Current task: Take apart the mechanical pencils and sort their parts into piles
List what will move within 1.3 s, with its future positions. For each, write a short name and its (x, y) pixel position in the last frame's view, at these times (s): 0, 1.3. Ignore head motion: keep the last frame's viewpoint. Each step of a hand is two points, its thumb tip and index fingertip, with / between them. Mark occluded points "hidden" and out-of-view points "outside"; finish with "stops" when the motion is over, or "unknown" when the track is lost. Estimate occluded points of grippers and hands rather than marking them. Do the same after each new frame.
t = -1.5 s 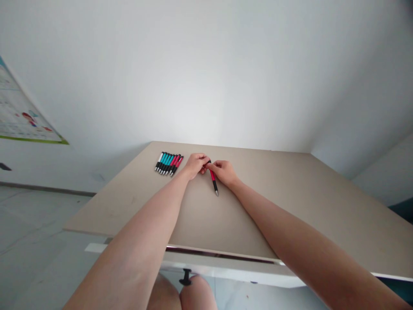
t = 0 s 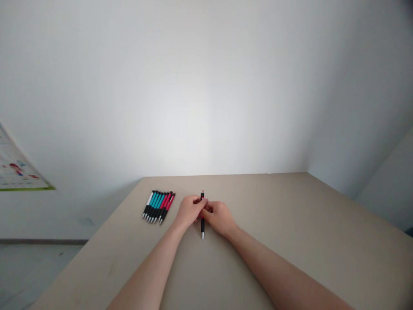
red mechanical pencil: (203, 214) (187, 200)
left hand: (209, 199)/(206, 208) (186, 204)/(186, 204)

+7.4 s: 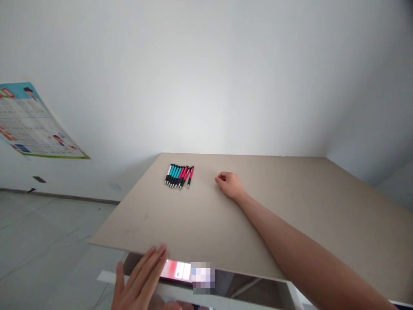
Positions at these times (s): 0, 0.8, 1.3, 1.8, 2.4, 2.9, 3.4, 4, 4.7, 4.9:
red mechanical pencil: (190, 177) (190, 177) (190, 177) (190, 177) (190, 177) (192, 173) (193, 173) (191, 174) (202, 178) (201, 178)
bunch of teal, red and white mechanical pencils: (177, 176) (177, 176) (177, 176) (177, 176) (179, 175) (181, 173) (182, 172) (181, 172) (193, 175) (193, 175)
left hand: (170, 293)/(167, 254) (162, 295)/(162, 229) unknown

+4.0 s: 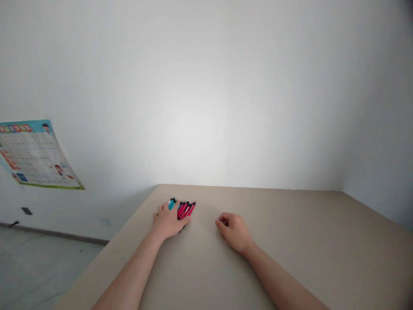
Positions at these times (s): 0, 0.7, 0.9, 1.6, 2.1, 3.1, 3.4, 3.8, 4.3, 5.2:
red mechanical pencil: (189, 214) (202, 220) (201, 220) (197, 218) (192, 214) (188, 216) (188, 216) (188, 216) (188, 216) (189, 208)
bunch of teal, red and white mechanical pencils: (178, 211) (192, 216) (192, 216) (190, 217) (184, 215) (180, 217) (176, 220) (175, 221) (174, 220) (173, 225)
left hand: (188, 216)/(179, 201) (194, 225)/(190, 201) (194, 226)/(192, 206) (197, 223)/(184, 208) (191, 220)/(188, 207) (182, 213)/(179, 202) (175, 211)/(175, 207) (168, 211)/(172, 206) (167, 210)/(168, 208) (186, 214)/(184, 216)

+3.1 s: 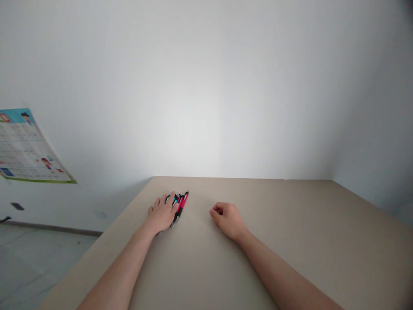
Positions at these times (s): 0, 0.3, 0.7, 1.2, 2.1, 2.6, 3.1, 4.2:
red mechanical pencil: (181, 207) (181, 207) (181, 207) (181, 207) (183, 198) (220, 197) (226, 206) (222, 208)
bunch of teal, red and white mechanical pencils: (173, 207) (170, 210) (168, 211) (167, 210) (166, 214) stops
left hand: (176, 203)/(173, 193) (169, 201)/(170, 198) (162, 202)/(166, 197) (161, 201)/(162, 199) (180, 204)/(178, 206) (209, 201)/(210, 199) (216, 210)/(219, 211) (219, 211)/(221, 211)
right hand: (213, 212)/(212, 218) (213, 212)/(212, 218) (213, 212)/(212, 218) (213, 212)/(212, 218) (213, 211)/(212, 217) (217, 203)/(215, 204) (237, 204)/(235, 204) (237, 202)/(239, 218)

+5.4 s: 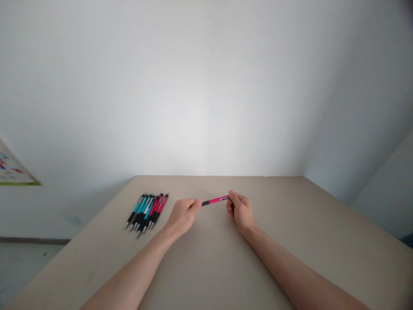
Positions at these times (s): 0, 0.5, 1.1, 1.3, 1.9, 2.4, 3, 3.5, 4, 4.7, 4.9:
red mechanical pencil: (215, 201) (216, 197) (216, 198) (219, 197) (220, 197) (209, 186) (199, 189) (199, 190) (196, 189) stops
black pencil grip sleeve: (206, 203) (206, 198) (207, 201) (210, 203) (214, 208) (207, 198) (205, 200) (206, 202) (202, 200) (199, 197) (199, 198)
small silver pencil tip cone: hidden (197, 199) hidden hidden hidden (206, 209) hidden hidden (209, 212) (208, 209) (210, 209)
left hand: (202, 199)/(190, 214) (202, 199)/(196, 210) (203, 198)/(199, 217) (206, 206)/(205, 217) (212, 213)/(212, 226) (210, 203)/(209, 214) (211, 208)/(213, 205) (212, 209)/(212, 208) (211, 205)/(206, 210) (207, 202)/(206, 202) (206, 202)/(206, 201)
right hand: (229, 190)/(230, 205) (232, 190)/(235, 205) (232, 189)/(233, 202) (228, 189)/(227, 200) (216, 196)/(214, 204) (212, 201)/(213, 210) (209, 205)/(213, 220) (208, 208)/(213, 220) (204, 216)/(212, 216) (209, 210)/(209, 216) (218, 204)/(217, 203)

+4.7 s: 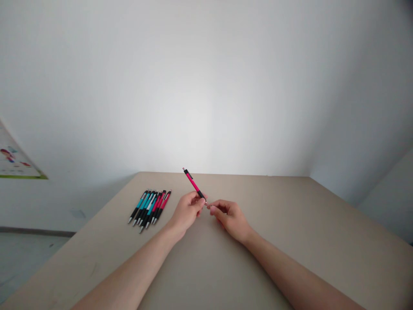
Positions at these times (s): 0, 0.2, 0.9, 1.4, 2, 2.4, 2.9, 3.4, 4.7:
red mechanical pencil: (194, 184) (195, 185) (198, 188) (205, 188) (222, 194) (222, 195) (221, 196) (223, 195) (232, 189)
black pencil grip sleeve: (201, 195) (201, 195) (202, 198) (205, 200) (215, 206) (216, 209) (215, 210) (211, 208) (206, 218)
small silver pencil tip cone: (209, 207) (211, 206) (219, 205) (223, 204) hidden hidden hidden hidden hidden
left hand: (208, 200)/(208, 199) (207, 200)/(207, 199) (207, 204)/(209, 202) (208, 207)/(212, 205) (215, 213)/(211, 218) (217, 214)/(215, 223) (216, 215)/(214, 226) (214, 205)/(213, 219) (210, 219)/(210, 223)
right hand: (210, 207)/(210, 213) (219, 202)/(218, 201) (227, 203)/(219, 200) (225, 198)/(219, 195) (218, 195)/(220, 204) (218, 196)/(219, 206) (217, 198)/(215, 205) (221, 193)/(216, 197) (232, 186)/(227, 190)

